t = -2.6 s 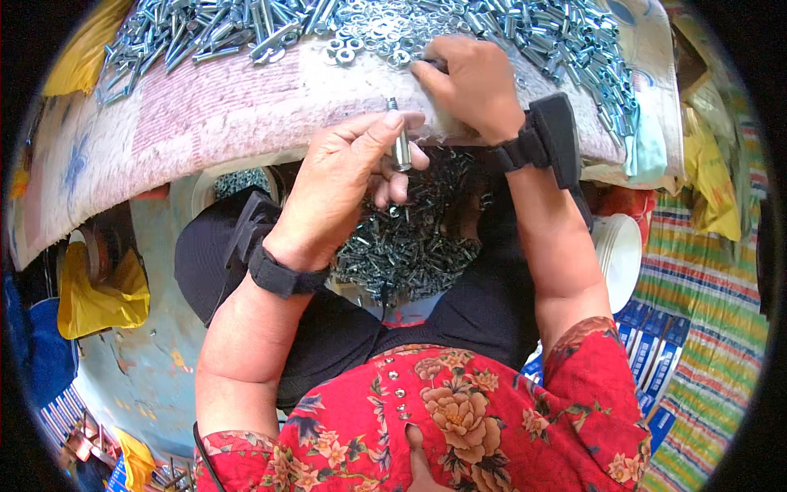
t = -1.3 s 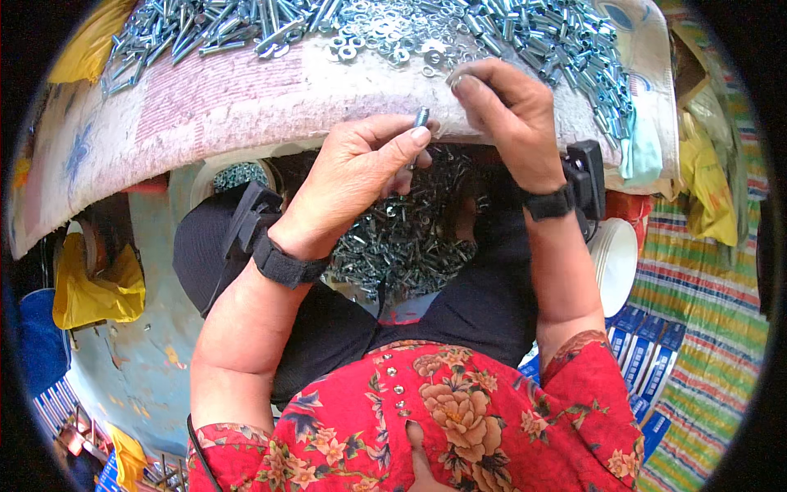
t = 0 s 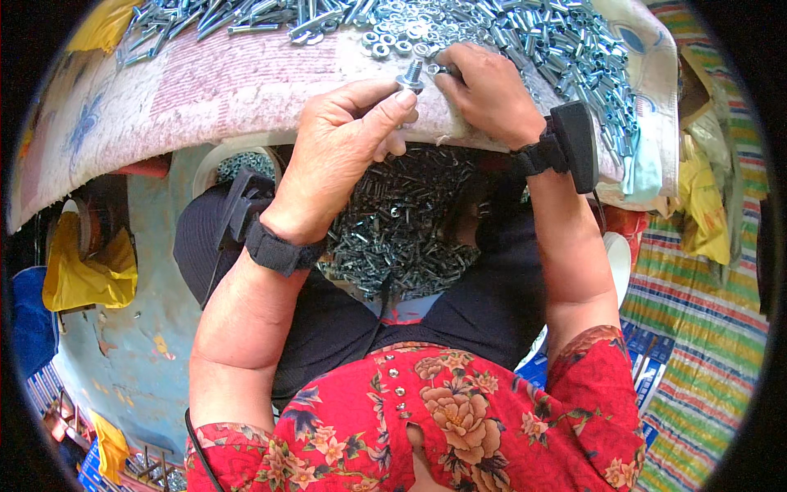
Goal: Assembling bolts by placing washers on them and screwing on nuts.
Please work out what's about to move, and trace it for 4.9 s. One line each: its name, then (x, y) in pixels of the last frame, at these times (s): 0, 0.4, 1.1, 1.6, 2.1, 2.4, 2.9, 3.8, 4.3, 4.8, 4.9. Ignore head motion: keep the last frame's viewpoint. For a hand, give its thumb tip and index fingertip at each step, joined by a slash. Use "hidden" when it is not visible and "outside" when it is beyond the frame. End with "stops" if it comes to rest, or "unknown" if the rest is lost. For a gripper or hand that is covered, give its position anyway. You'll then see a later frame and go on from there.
steel bolt with sleeve: (409, 81) (430, 90) (453, 110) (481, 117) (477, 123) (479, 120) (457, 107) hidden hidden hidden hidden
flat steel washer: (409, 85) (428, 94) (450, 111) (475, 121) (469, 126) (473, 124) (452, 110) hidden hidden hidden hidden
steel hex nut: hidden (444, 75) (461, 108) (493, 112) (488, 116) (491, 114) (463, 100) hidden hidden hidden hidden
steel expansion sleeve: hidden hidden hidden hidden hidden hidden hidden hidden (307, 49) (318, 42) (339, 47)
threaded steel bolt: hidden hidden hidden hidden hidden hidden hidden hidden (319, 21) (403, 31) (400, 69)
left hand: (407, 99)/(417, 100) (424, 110)/(434, 110) (442, 126)/(444, 113) (462, 138)/(465, 116) (465, 145)/(471, 128) (466, 146)/(470, 123) (453, 128)/(458, 125) (452, 135)/(459, 117) (286, 45)/(319, 44) (294, 42)/(327, 30) (315, 47)/(346, 36)
right hand: (441, 75)/(444, 60) (458, 84)/(448, 62) (461, 106)/(484, 100) (515, 70)/(507, 77) (491, 124)/(493, 124) (554, 110)/(523, 98) (498, 157)/(509, 101) (519, 61)/(527, 62) (348, 29)/(343, 12) (407, 54)/(409, 52) (411, 96)/(414, 88)

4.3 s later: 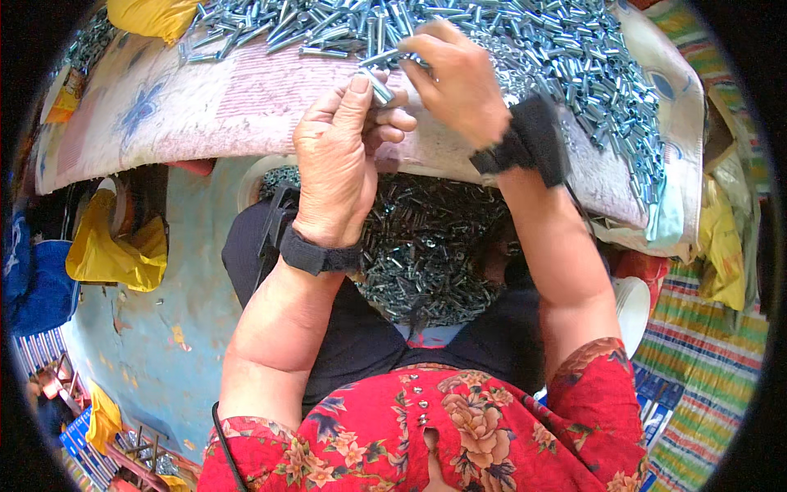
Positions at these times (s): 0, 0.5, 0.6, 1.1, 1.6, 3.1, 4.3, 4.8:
steel expansion sleeve: (376, 86) (389, 82) (407, 89) (440, 126) (432, 119) (303, 80) (505, 186) (507, 182)
threaded steel bolt: (384, 57) (463, 81) (459, 117) (464, 159) (438, 123) (294, 77) (513, 175) (513, 172)
left hand: (359, 79)/(387, 82) (368, 79)/(397, 71) (387, 87)/(413, 79) (427, 125)/(447, 122) (421, 124)/(443, 122) (286, 79)/(305, 70) (508, 189)/(511, 187) (509, 179)/(515, 180)
right hand: (410, 68)/(407, 51) (465, 104)/(467, 101) (466, 143)/(470, 135) (479, 184)/(484, 177) (425, 129)/(457, 116) (430, 58)/(430, 51) (534, 187)/(535, 172) (543, 140)/(542, 138)

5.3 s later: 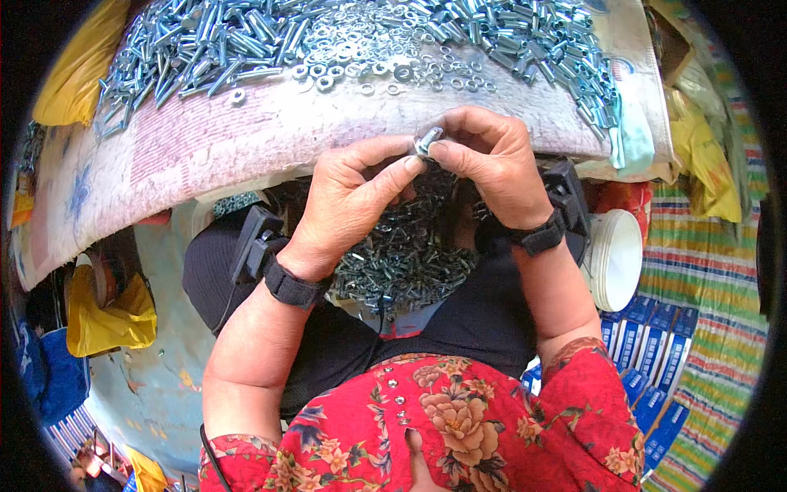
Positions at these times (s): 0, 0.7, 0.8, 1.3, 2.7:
steel expansion sleeve: (418, 154) (371, 141) (370, 139) (384, 136) hidden
threaded steel bolt: (427, 143) (372, 123) (371, 121) (390, 119) (442, 155)
flat steel washer: (422, 149) (372, 123) (371, 121) (388, 124) (433, 160)
thin spring washer: (433, 137) (373, 118) (371, 116) (390, 119) (440, 156)
steel hex nut: hidden hidden (360, 69) (401, 105) (453, 148)
left hand: (416, 165)/(425, 150) (367, 136)/(385, 129) (365, 137)/(382, 130) (379, 141)/(395, 132) (415, 176)/(423, 153)
right hand: (439, 146)/(430, 132) (396, 61)/(389, 52) (378, 68)/(370, 59) (409, 114)/(404, 100) (539, 29)/(476, 16)

